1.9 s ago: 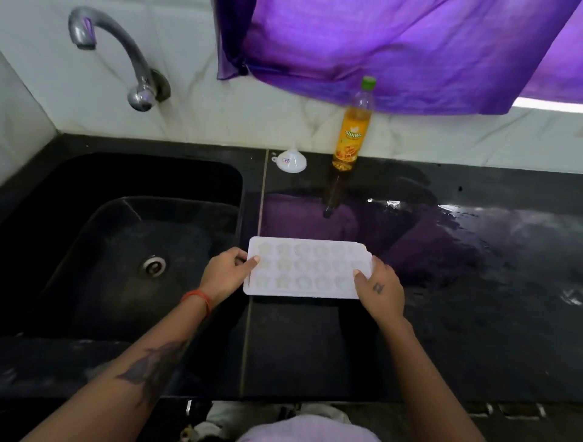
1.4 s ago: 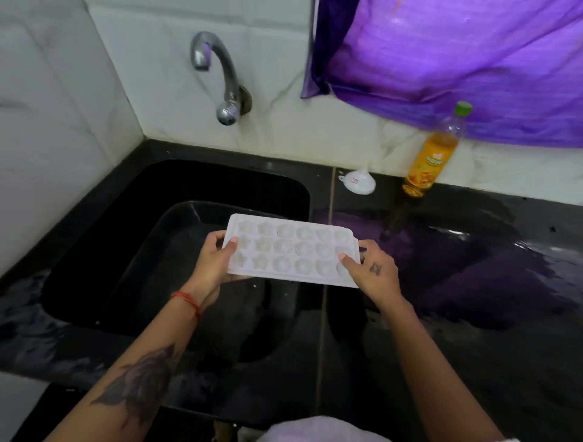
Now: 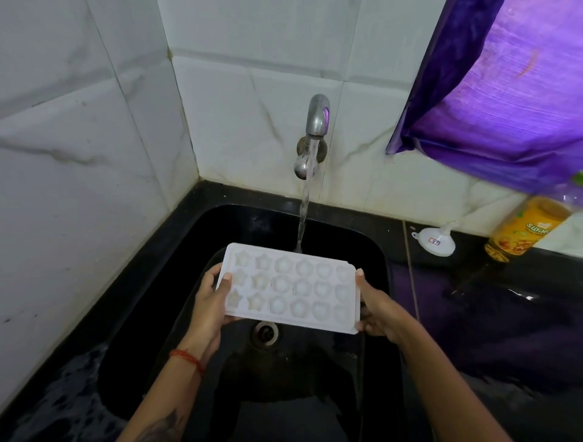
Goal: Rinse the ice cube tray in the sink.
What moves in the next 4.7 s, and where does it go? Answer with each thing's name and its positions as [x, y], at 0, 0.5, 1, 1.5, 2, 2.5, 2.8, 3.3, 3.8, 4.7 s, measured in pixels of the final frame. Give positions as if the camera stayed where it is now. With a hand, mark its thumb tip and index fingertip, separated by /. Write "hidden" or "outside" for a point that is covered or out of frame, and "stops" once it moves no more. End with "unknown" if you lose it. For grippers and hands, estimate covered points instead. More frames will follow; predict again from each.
white ice cube tray: [289, 288] [324, 274] [304, 262] [291, 257] [329, 257] [265, 258] [302, 261] [331, 267] [274, 260] [340, 257]
left hand: [228, 270]/[232, 261] [256, 254]/[271, 256] [249, 271]/[255, 272] [238, 259]/[239, 259] [269, 265]/[267, 243] [215, 294]/[220, 281] [223, 258]/[246, 269] [273, 263]/[273, 250] [216, 287]/[220, 269] [284, 248]/[285, 230]
right hand: [358, 269]/[340, 304] [384, 281]/[382, 261] [347, 250]/[354, 221] [337, 246]/[333, 239] [379, 264]/[382, 240] [301, 238]/[309, 210] [356, 244]/[359, 229] [390, 285]/[395, 263] [326, 254]/[330, 224] [388, 277]/[390, 259]

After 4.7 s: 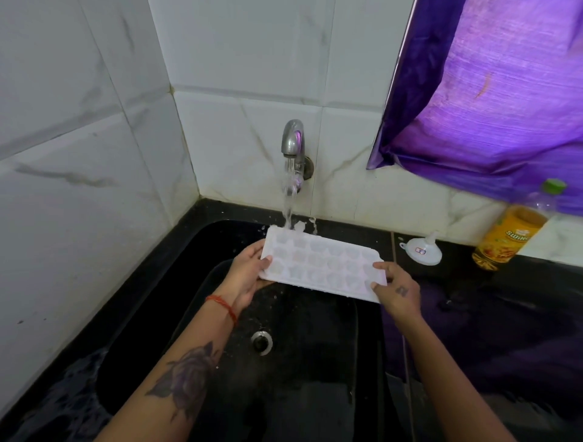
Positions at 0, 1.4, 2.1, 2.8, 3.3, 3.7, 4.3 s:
white ice cube tray: [322, 264] [266, 283] [290, 285] [294, 287] [285, 268] [272, 272] [269, 301]
left hand: [270, 257]/[272, 241] [212, 283]/[218, 277] [234, 297]/[239, 289] [254, 332]/[257, 312] [238, 305]/[227, 276] [227, 294]/[215, 264] [231, 325]/[214, 288]
right hand: [369, 284]/[372, 267] [287, 177]/[285, 185] [328, 286]/[326, 282] [324, 274]/[317, 262] [326, 270]/[310, 249] [328, 284]/[306, 264] [320, 316]/[312, 290]

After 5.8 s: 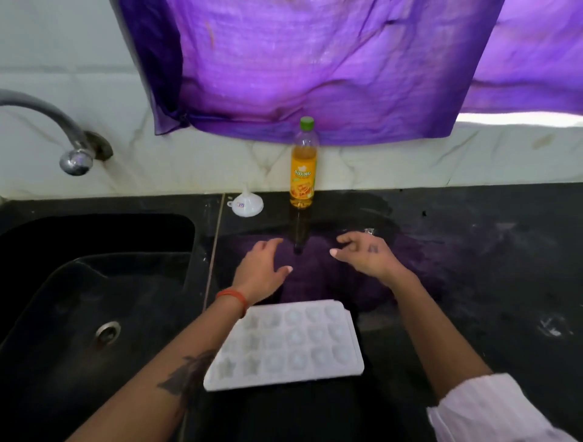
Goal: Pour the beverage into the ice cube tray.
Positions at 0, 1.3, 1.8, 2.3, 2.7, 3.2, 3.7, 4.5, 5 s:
orange drink bottle: [303, 169] [335, 237] [337, 241] [337, 244] [339, 242] [338, 239] stops
green bottle cap: [307, 123] [348, 190] [346, 196] [344, 195] [345, 195] [344, 192] [346, 192] [346, 192] [347, 183]
left hand: [291, 265]/[280, 236] [310, 239]/[311, 221] [353, 251]/[328, 204] [353, 238]/[336, 203] [364, 235]/[335, 203] [361, 233]/[334, 201] [362, 231]/[339, 200] [359, 231]/[335, 200] [357, 233]/[335, 200]
right hand: [329, 250]/[336, 239] [317, 237]/[348, 216] [339, 180]/[352, 170] [337, 201]/[329, 192] [337, 197]/[330, 189] [336, 193]/[336, 189] [339, 190]/[331, 187] [342, 193]/[327, 190] [340, 186]/[326, 180]

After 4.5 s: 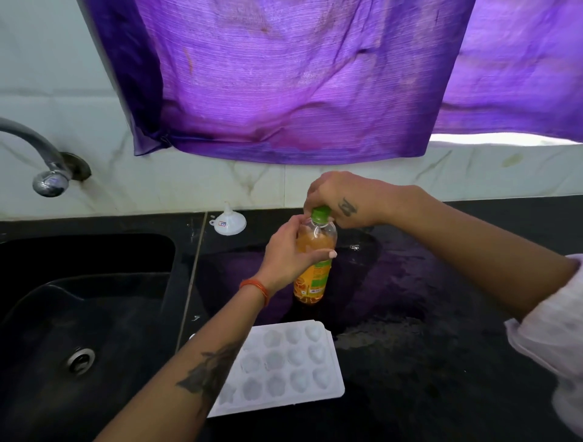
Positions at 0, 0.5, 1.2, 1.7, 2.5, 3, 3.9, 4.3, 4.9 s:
orange drink bottle: [314, 258] [314, 259] [316, 258] [313, 253] [304, 250] [304, 258] [304, 258] [311, 256] [301, 255]
green bottle cap: [320, 214] [320, 205] [351, 316] hidden hidden [341, 325] stops
small white funnel: [230, 221] [230, 221] [230, 221] [230, 221] [238, 229] [249, 316] [206, 315] [196, 320] [201, 331]
left hand: [337, 252]/[313, 221] [334, 254]/[313, 221] [323, 292]/[302, 251] [251, 245]/[251, 215] [226, 233]/[229, 224] [223, 319]/[231, 319] [170, 323]/[171, 322] [160, 333]/[163, 329] [166, 348]/[167, 342]
right hand: [317, 214]/[304, 211] [315, 207]/[301, 202] [339, 326]/[343, 305] [285, 266]/[333, 223] [286, 270]/[332, 237] [253, 306]/[254, 288] [270, 284]/[284, 273] [293, 259]/[344, 227] [282, 264]/[308, 232]

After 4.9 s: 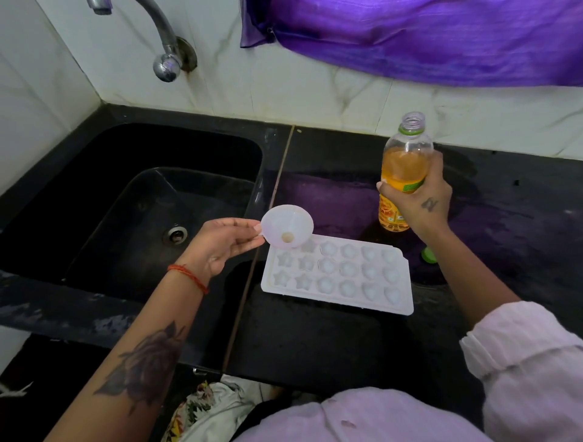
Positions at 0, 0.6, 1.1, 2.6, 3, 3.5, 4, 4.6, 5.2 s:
orange drink bottle: [404, 174] [362, 200] [367, 200] [396, 213] [399, 214] [392, 216] [416, 221] [420, 221] [436, 224]
small white funnel: [287, 227] [284, 224] [284, 223] [308, 224] [308, 224] [307, 223] [329, 224] [329, 226] [348, 221]
left hand: [259, 231]/[261, 227] [254, 229]/[257, 224] [254, 227]/[258, 222] [277, 226]/[280, 221] [277, 227]/[280, 221] [277, 227]/[280, 221] [298, 226]/[301, 220] [298, 227]/[302, 222] [314, 221]/[320, 215]
right hand: [379, 181]/[415, 153] [352, 223]/[353, 178] [353, 214]/[345, 175] [380, 229]/[377, 186] [382, 228]/[375, 187] [378, 235]/[375, 187] [399, 238]/[398, 192] [400, 236]/[397, 192] [420, 243]/[421, 193]

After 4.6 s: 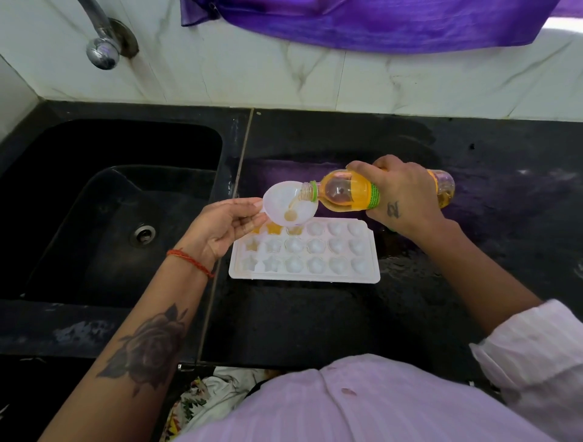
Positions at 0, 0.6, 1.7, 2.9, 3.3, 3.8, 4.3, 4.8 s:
orange drink bottle: [377, 190] [391, 191] [404, 199] [427, 206] [432, 205] [455, 211] [457, 213] [445, 202]
small white funnel: [290, 204] [308, 197] [316, 206] [339, 209] [344, 202] [361, 206] [363, 207] [357, 199]
left hand: [259, 209]/[263, 203] [274, 201]/[280, 195] [284, 210]/[288, 203] [307, 210]/[312, 204] [311, 203]/[316, 197] [328, 206]/[333, 200] [330, 207]/[335, 201] [323, 205]/[327, 198]
right hand: [361, 207]/[354, 163] [380, 211]/[376, 162] [392, 222]/[389, 169] [402, 222]/[405, 175] [411, 227]/[417, 174] [435, 219]/[435, 178] [439, 220]/[438, 179] [426, 230]/[432, 173]

